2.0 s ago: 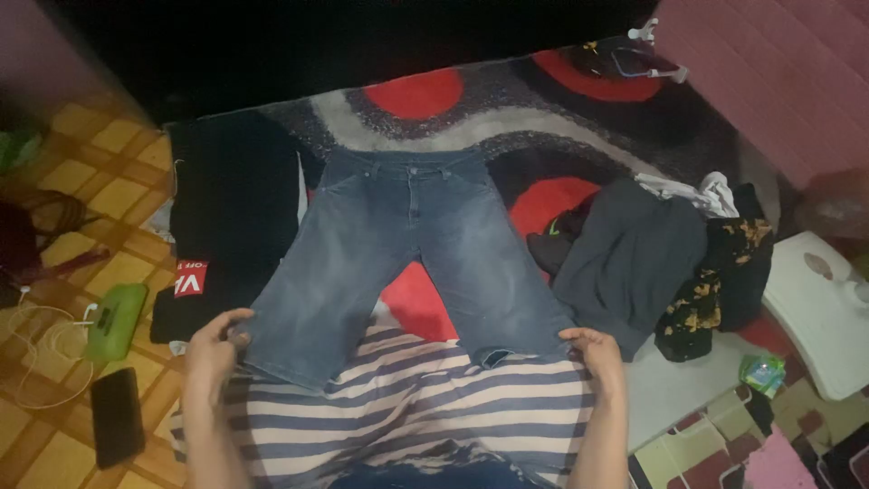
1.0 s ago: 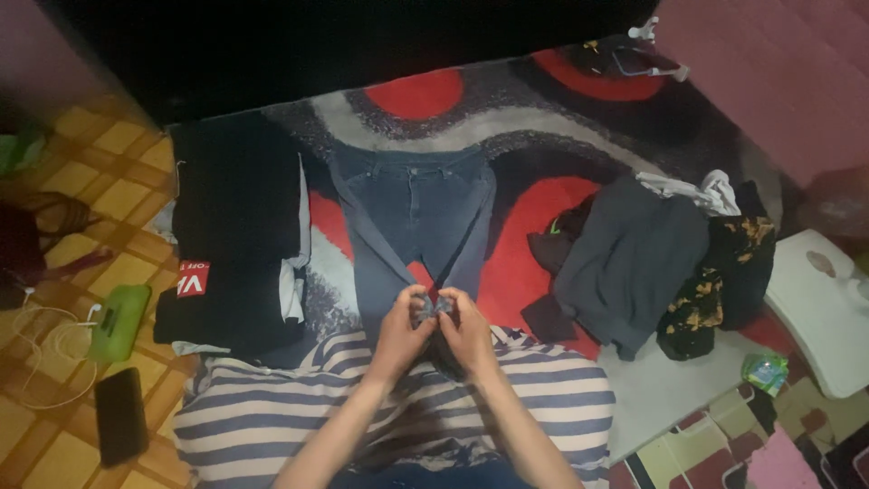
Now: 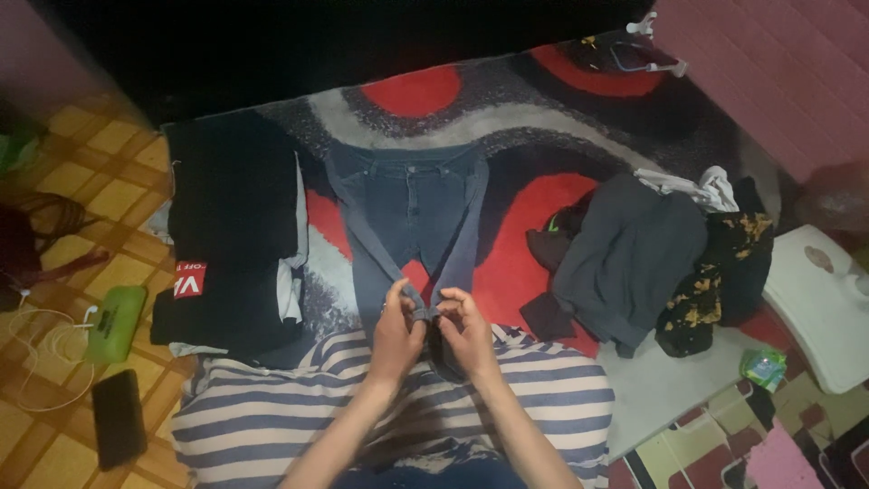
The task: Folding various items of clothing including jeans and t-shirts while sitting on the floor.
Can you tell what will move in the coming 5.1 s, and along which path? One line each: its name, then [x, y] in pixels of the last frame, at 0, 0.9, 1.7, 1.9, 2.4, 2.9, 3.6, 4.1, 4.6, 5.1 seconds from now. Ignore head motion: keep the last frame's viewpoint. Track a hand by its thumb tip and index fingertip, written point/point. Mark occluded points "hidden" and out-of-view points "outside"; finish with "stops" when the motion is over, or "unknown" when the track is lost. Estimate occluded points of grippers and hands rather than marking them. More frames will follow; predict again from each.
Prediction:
blue denim shorts: [411, 234] [413, 234] [443, 239] [474, 267] [537, 398] [540, 319] [575, 262] [510, 209] [416, 222] [417, 260]
left hand: [418, 318]/[402, 281] [428, 331]/[411, 295] [399, 297]/[395, 280] [372, 282]/[371, 267] [387, 301]/[379, 261] [438, 263]/[451, 242] [438, 281]/[433, 274] [352, 252]/[353, 244] [359, 278]/[361, 250] [303, 314]/[285, 310]
right hand: [441, 320]/[445, 293] [448, 314]/[450, 292] [507, 252]/[495, 250] [556, 248]/[539, 249] [783, 433]/[749, 442] [665, 131]/[631, 181] outside/[748, 17] [681, 30]/[667, 38] [601, 197]/[596, 197] [512, 284]/[523, 267]

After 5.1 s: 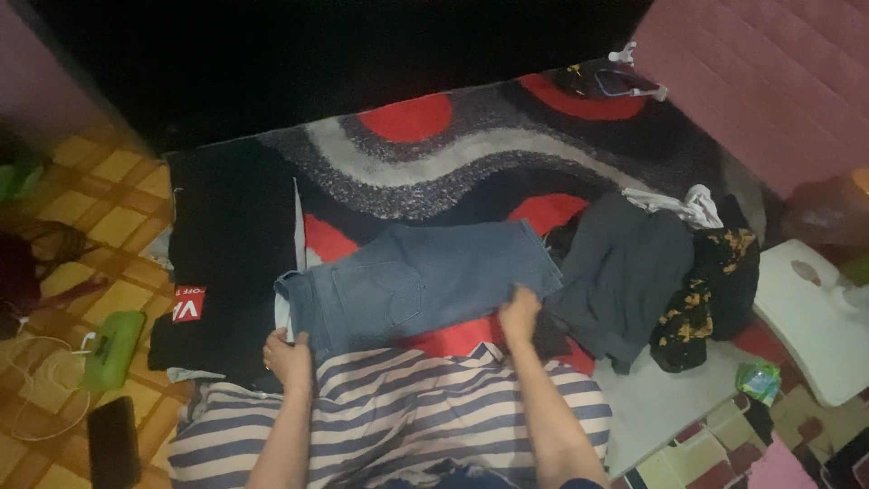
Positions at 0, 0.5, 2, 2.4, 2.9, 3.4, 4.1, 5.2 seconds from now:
blue denim shorts: [414, 278] [414, 277] [416, 276] [412, 276] [388, 278] [383, 283] [382, 282] [403, 219]
left hand: [302, 333]/[284, 330] [326, 315]/[293, 300] [321, 332]/[299, 327] [309, 314]/[301, 303] [273, 305]/[266, 283] [339, 332]/[343, 330] [304, 339]/[309, 345] [296, 256]/[299, 238]
right hand: [508, 301]/[518, 283] [433, 348]/[428, 307] [437, 343]/[429, 307] [439, 335]/[434, 305] [512, 307]/[519, 294] [514, 303]/[522, 292] [527, 296]/[536, 296] [579, 215]/[587, 203]

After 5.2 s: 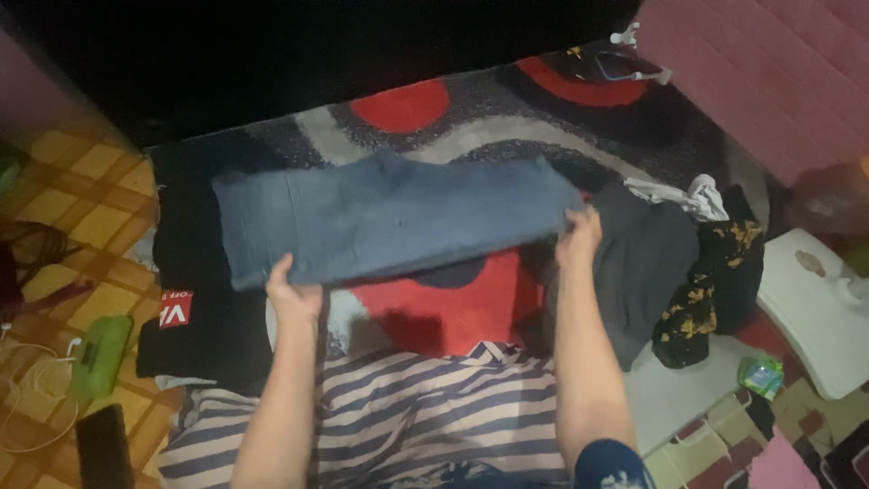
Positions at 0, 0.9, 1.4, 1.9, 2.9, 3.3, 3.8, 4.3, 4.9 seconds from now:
blue denim shorts: [396, 217] [397, 282] [398, 278] [398, 280] [386, 283] [383, 286] [383, 288] [384, 287] [391, 289]
left hand: [286, 257]/[290, 238] [297, 324]/[292, 321] [312, 319]/[298, 312] [300, 319]/[293, 316] [353, 340]/[337, 303] [338, 335]/[304, 303] [302, 336]/[289, 300] [263, 331]/[241, 325] [263, 311]/[251, 314]
right hand: [575, 212]/[584, 200] [441, 314]/[441, 285] [406, 319]/[409, 291] [499, 307]/[514, 283] [424, 317]/[422, 282] [514, 284]/[521, 259] [518, 296]/[539, 284] [518, 291]/[517, 290] [528, 298]/[529, 296]

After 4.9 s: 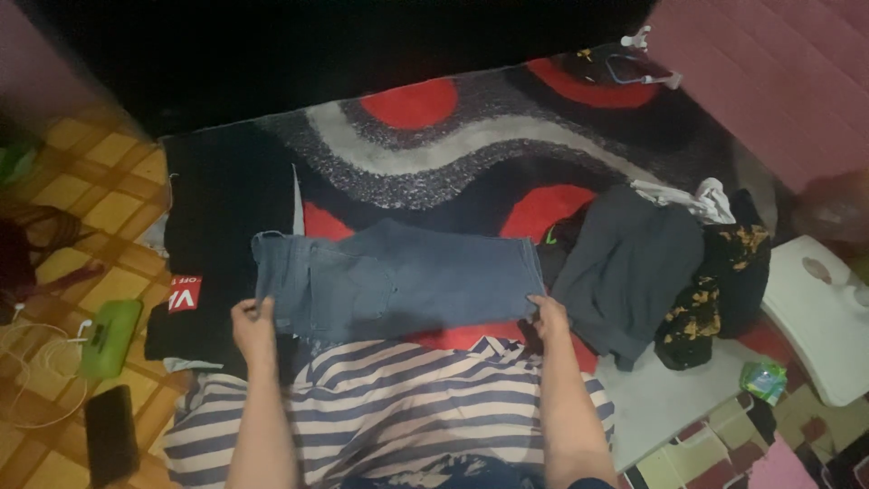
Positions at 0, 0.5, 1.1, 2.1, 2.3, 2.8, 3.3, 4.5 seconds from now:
blue denim shorts: [396, 281] [410, 298] [410, 291] [409, 292] [414, 294] [417, 297] [444, 286] [491, 290]
left hand: [269, 298]/[257, 302] [283, 322]/[279, 319] [270, 276]/[267, 279] [292, 317]/[279, 297] [298, 329]/[291, 309] [304, 317]/[305, 304] [369, 287]/[356, 263] [438, 310]/[440, 315]
right hand: [532, 294]/[533, 292] [553, 290]/[570, 273] [413, 311]/[415, 285] [400, 308]/[405, 283] [400, 291]/[402, 266] [411, 301]/[408, 273] [370, 345]/[388, 275] [544, 305]/[562, 294]

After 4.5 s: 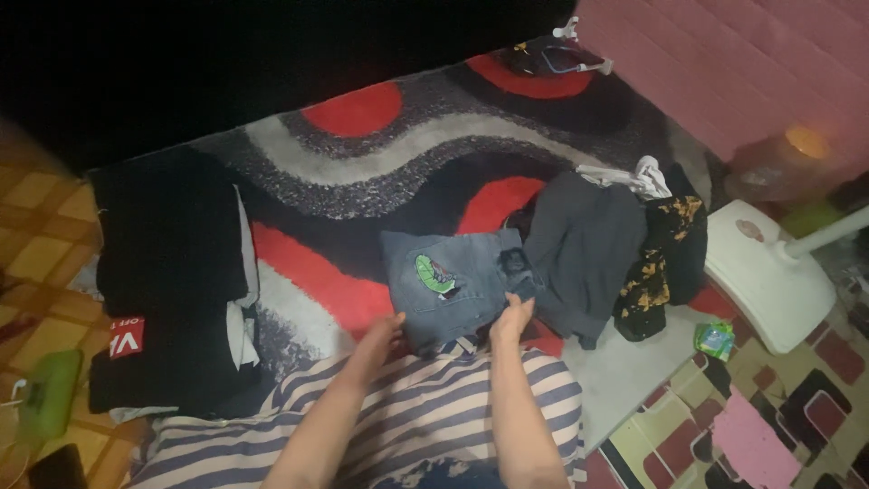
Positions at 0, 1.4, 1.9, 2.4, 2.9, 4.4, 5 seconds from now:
blue denim shorts: [455, 285] [390, 286] [392, 291] [392, 289] [394, 286] [385, 297] [371, 287]
left hand: [405, 311]/[407, 317] [345, 336]/[330, 317] [347, 346]/[331, 306] [351, 346]/[331, 308] [351, 345]/[332, 307] [342, 319]/[347, 304] [343, 324]/[328, 313]
right hand: [507, 294]/[523, 281] [404, 309]/[414, 275] [382, 304]/[388, 267] [385, 286]/[397, 256] [379, 294]/[375, 264] [437, 261]/[425, 247] [434, 289]/[431, 282]

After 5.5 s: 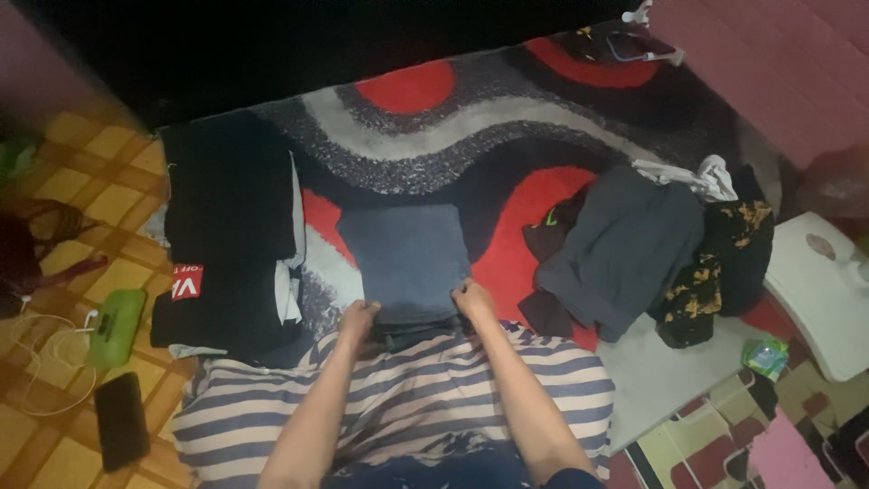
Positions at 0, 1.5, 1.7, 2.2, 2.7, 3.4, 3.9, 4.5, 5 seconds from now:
folded plain black garment: [230, 193] [230, 193] [230, 193] [230, 193] [230, 193] [235, 197] [238, 195] [230, 200] [249, 222]
left hand: [377, 304]/[369, 307] [399, 320]/[389, 329] [398, 323]/[389, 327] [396, 322]/[382, 312] [407, 318]/[390, 284] [296, 247]/[305, 246] [276, 243]/[288, 250] [268, 225]/[274, 237] [266, 208]/[273, 211]
right hand: [454, 293]/[465, 285] [438, 303]/[443, 271] [409, 302]/[417, 267] [397, 318]/[392, 290] [449, 293]/[463, 267] [459, 300]/[471, 272] stops

